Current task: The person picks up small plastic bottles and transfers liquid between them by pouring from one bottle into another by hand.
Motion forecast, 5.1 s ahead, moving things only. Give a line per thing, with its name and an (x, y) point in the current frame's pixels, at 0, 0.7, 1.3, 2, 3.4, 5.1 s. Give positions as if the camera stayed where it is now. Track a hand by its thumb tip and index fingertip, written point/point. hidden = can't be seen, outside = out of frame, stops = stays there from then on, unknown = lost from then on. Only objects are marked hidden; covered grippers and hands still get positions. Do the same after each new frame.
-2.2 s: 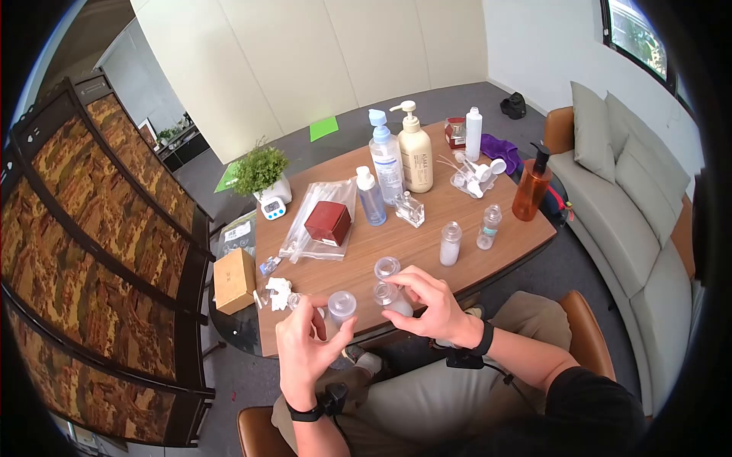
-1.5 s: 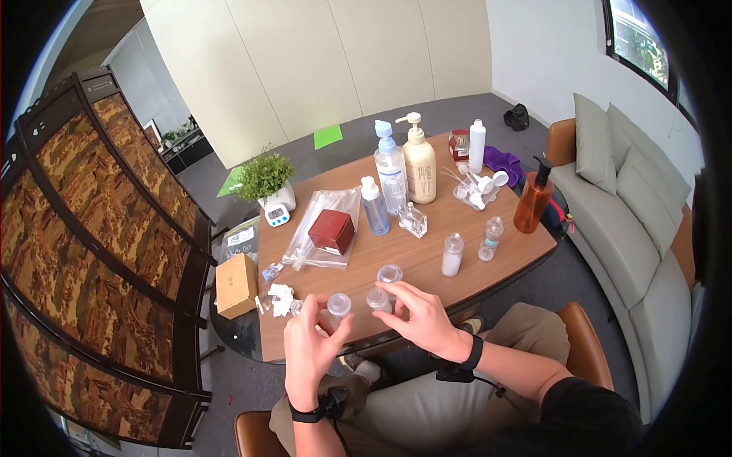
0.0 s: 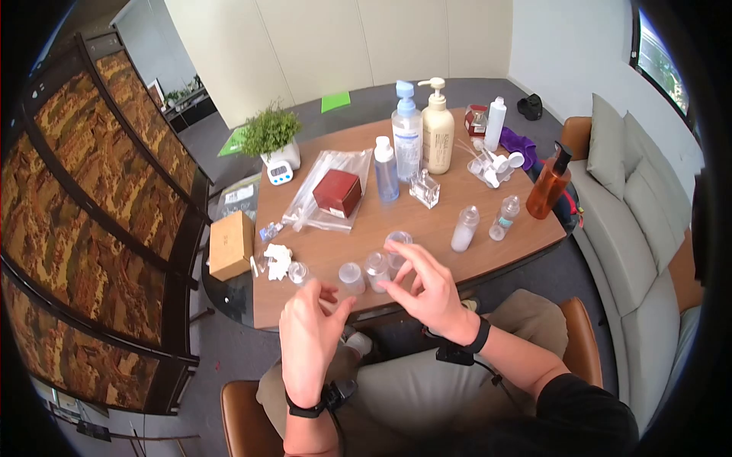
left hand: (348, 301)/(328, 292) (360, 289)/(340, 274) (384, 294)/(348, 246) (402, 305)/(376, 246) unknown
right hand: (382, 284)/(391, 240) (376, 286)/(382, 247) (411, 274)/(424, 220) (407, 299)/(408, 241) unknown

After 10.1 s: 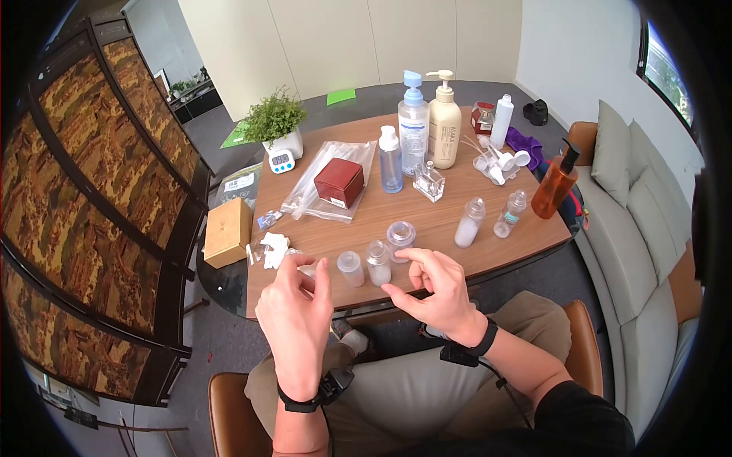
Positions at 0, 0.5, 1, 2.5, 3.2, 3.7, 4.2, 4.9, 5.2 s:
small frosted plastic bottle: (351, 268) (351, 268) (351, 268) (351, 268) (360, 269) (360, 269) (362, 270) (368, 270) (369, 270)
left hand: (322, 263)/(309, 266) (343, 268)/(313, 261) (354, 277)/(317, 264) (365, 278)/(338, 273) (368, 277)/(343, 274) (366, 277)/(345, 275) (368, 277)/(346, 274) stops
right hand: (388, 285)/(398, 260) (385, 284)/(394, 246) (385, 283)/(393, 244) (383, 280)/(389, 246) (381, 281)/(388, 251) stops

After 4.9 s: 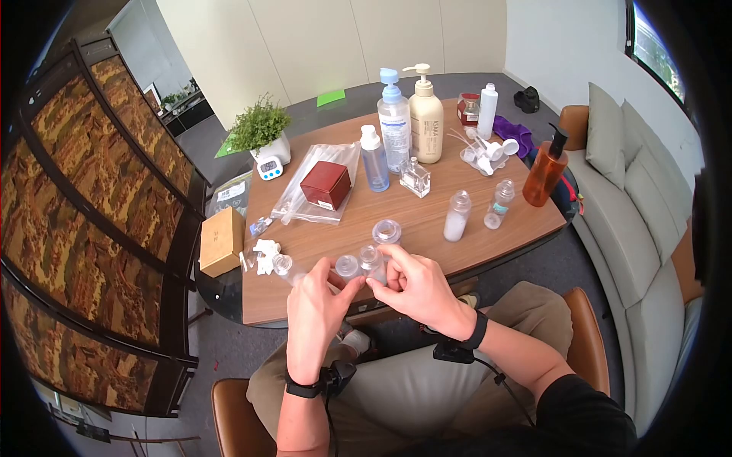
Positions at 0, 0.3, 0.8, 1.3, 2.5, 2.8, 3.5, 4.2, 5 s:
small frosted plastic bottle: (347, 271) (347, 270) (349, 271) (350, 270) (346, 277) (341, 276) (335, 274) (331, 268) (329, 268)
left hand: (358, 280)/(340, 274) (358, 281)/(339, 274) (360, 282)/(341, 275) (362, 280)/(341, 278) (363, 281)/(345, 268) (358, 281)/(337, 267) (348, 284)/(325, 261) (341, 281)/(326, 253) (336, 280)/(323, 252)

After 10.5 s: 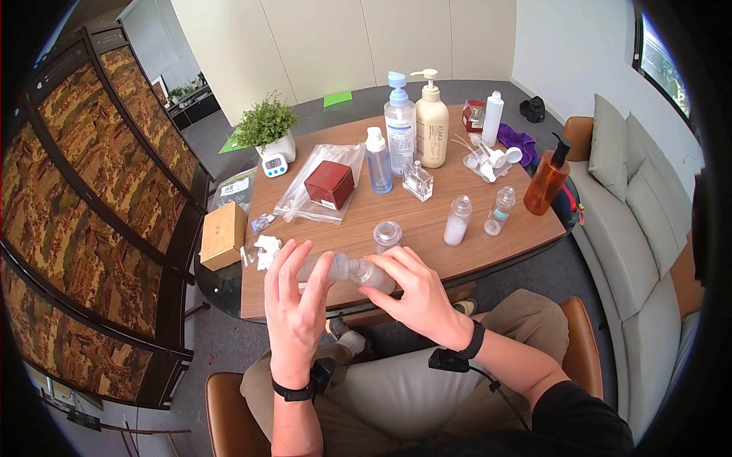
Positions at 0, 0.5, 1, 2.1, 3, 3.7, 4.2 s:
small clear bottle with white liquid: hidden hidden hidden (375, 274) (405, 247) (435, 226) (439, 225)
left hand: (323, 285)/(329, 254) (323, 284)/(329, 254) (324, 285)/(330, 254) (341, 280)/(326, 258) (338, 267)/(320, 260) (380, 277)/(366, 274) (396, 262)/(360, 240)

